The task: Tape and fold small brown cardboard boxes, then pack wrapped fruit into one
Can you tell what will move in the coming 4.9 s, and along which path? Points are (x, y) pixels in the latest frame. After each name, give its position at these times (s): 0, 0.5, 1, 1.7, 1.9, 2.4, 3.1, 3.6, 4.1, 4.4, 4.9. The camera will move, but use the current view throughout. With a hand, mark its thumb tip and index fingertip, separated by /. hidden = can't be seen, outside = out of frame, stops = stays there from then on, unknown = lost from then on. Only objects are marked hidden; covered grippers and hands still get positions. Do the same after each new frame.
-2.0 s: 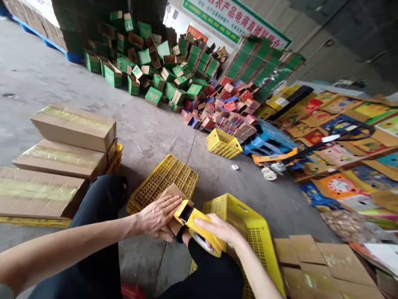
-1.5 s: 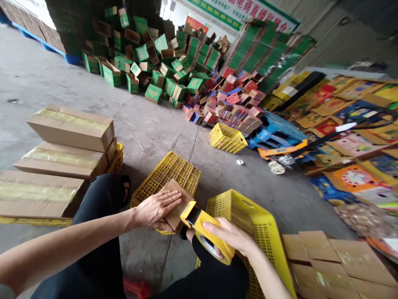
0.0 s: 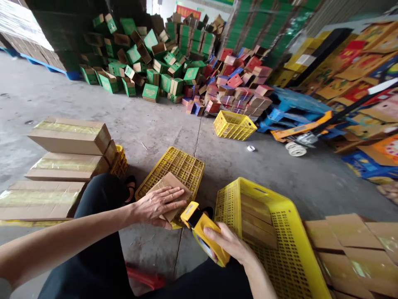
yellow tape dispenser: (205, 233) (202, 235) (194, 221) (166, 192) (165, 192) (165, 192) (167, 191) (171, 195) (171, 196) (170, 195) (177, 201)
small brown cardboard box: (170, 199) (170, 201) (169, 206) (162, 206) (163, 207) (164, 206) stops
left hand: (171, 230)/(187, 201) (166, 182)/(167, 174) (150, 179)/(167, 190) (145, 179)/(152, 176) (145, 179)/(153, 176) (146, 183)/(153, 177) (153, 193)/(153, 179) (157, 199)/(156, 179) (158, 207)/(159, 181) (158, 207)/(159, 180) (158, 210)/(161, 183)
right hand: (205, 228)/(204, 232) (199, 227)/(199, 230) (190, 214)/(193, 221) (157, 183)/(161, 191) (158, 184)/(162, 192) (158, 184)/(162, 192) (160, 184)/(165, 193) (166, 188)/(171, 197) (165, 189)/(170, 198) (165, 189)/(170, 198) (171, 194)/(177, 203)

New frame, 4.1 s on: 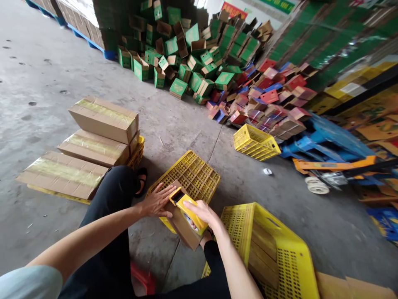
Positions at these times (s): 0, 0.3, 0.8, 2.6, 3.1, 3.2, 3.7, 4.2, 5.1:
yellow tape dispenser: (190, 211) (189, 210) (195, 219) (196, 222) (196, 222) (195, 222) (200, 227) (199, 227) (203, 231)
left hand: (173, 218)/(179, 190) (173, 219)/(179, 189) (173, 222)/(180, 193) (174, 228)/(182, 198) (174, 229)/(182, 199) (174, 230)/(182, 199) (174, 226)/(182, 199) (177, 234)/(188, 207) (178, 237)/(189, 209)
right hand: (185, 202)/(188, 213) (184, 201)/(187, 213) (190, 210)/(195, 221) (191, 216)/(199, 221) (188, 210)/(192, 220) (189, 211)/(192, 223) (194, 216)/(198, 230) (191, 217)/(197, 230) (196, 220)/(202, 236)

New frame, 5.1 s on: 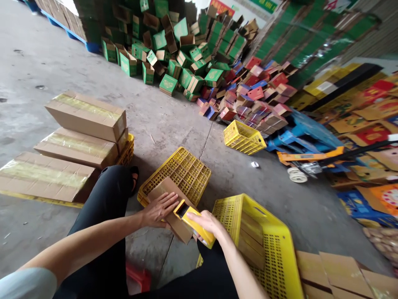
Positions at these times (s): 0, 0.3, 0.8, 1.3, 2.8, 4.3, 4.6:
yellow tape dispenser: (195, 223) (195, 223) (200, 228) (199, 228) (204, 236) (189, 224) (196, 234)
small brown cardboard box: (173, 209) (173, 209) (173, 209) (173, 209) (175, 209) (163, 196) (163, 196)
left hand: (171, 230)/(181, 202) (173, 229)/(182, 202) (172, 230)/(182, 203) (176, 233)/(186, 207) (176, 235)/(189, 213) (166, 227)/(180, 202) (165, 227)/(179, 203)
right hand: (188, 212)/(194, 227) (188, 213)/(194, 227) (194, 217)/(199, 232) (193, 217)/(199, 233) (198, 226)/(202, 239) (186, 216)/(188, 230) (192, 224)/(195, 238)

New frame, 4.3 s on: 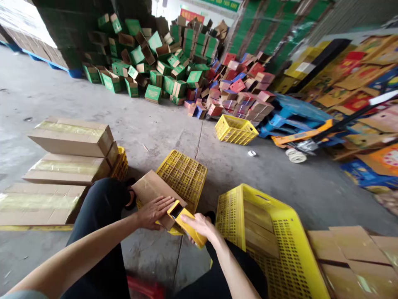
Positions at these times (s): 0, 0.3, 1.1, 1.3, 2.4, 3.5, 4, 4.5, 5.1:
yellow tape dispenser: (187, 223) (195, 231) (196, 233) (202, 238) hidden (196, 234) (219, 241) (202, 226) (184, 212)
small brown cardboard box: (158, 199) (158, 200) (158, 198) (158, 199) (160, 199) (157, 199) (162, 205) (169, 211) (154, 210)
left hand: (165, 231)/(175, 203) (165, 231)/(175, 204) (170, 237)/(180, 210) (169, 237)/(180, 210) (171, 240)/(184, 215) (148, 174)/(142, 181) unknown
right hand: (183, 215)/(187, 229) (190, 222)/(194, 235) (191, 224)/(196, 238) (194, 228)/(198, 237) unknown

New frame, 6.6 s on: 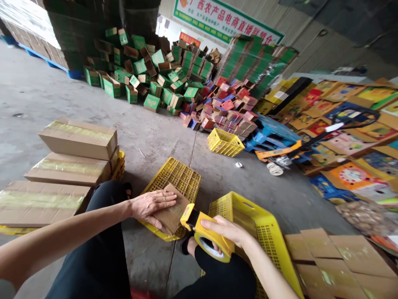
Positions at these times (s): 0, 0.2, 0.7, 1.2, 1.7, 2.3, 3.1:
yellow tape dispenser: (207, 233) (205, 235) (203, 230) (205, 233) (209, 239) (206, 241) (207, 250)
left hand: (159, 230)/(177, 202) (159, 230)/(177, 203) (168, 236)/(184, 205) (171, 236)/(188, 207) (170, 236)/(187, 208) (175, 243)/(193, 213) (176, 242)/(193, 214)
right hand: (200, 221)/(205, 238) (197, 223)/(203, 238) (195, 220)/(203, 234) (200, 223)/(204, 237) (205, 230)/(210, 244) (204, 232)/(204, 244) (203, 238)/(206, 252)

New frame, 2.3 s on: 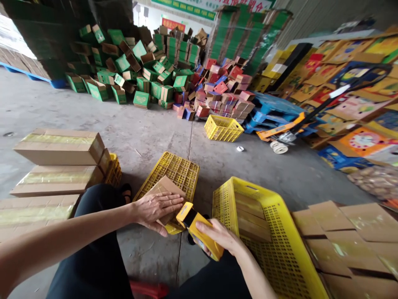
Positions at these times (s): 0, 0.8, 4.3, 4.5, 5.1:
yellow tape dispenser: (200, 231) (203, 239) (175, 203) (177, 204) (181, 206)
left hand: (167, 237)/(185, 204) (167, 236)/(184, 205) (156, 220)/(160, 192) (157, 220)/(160, 193) (159, 221)/(164, 196)
right hand: (196, 222)/(199, 234) (196, 229)/(202, 242) (166, 197)/(174, 206) (169, 197)/(177, 207) unknown

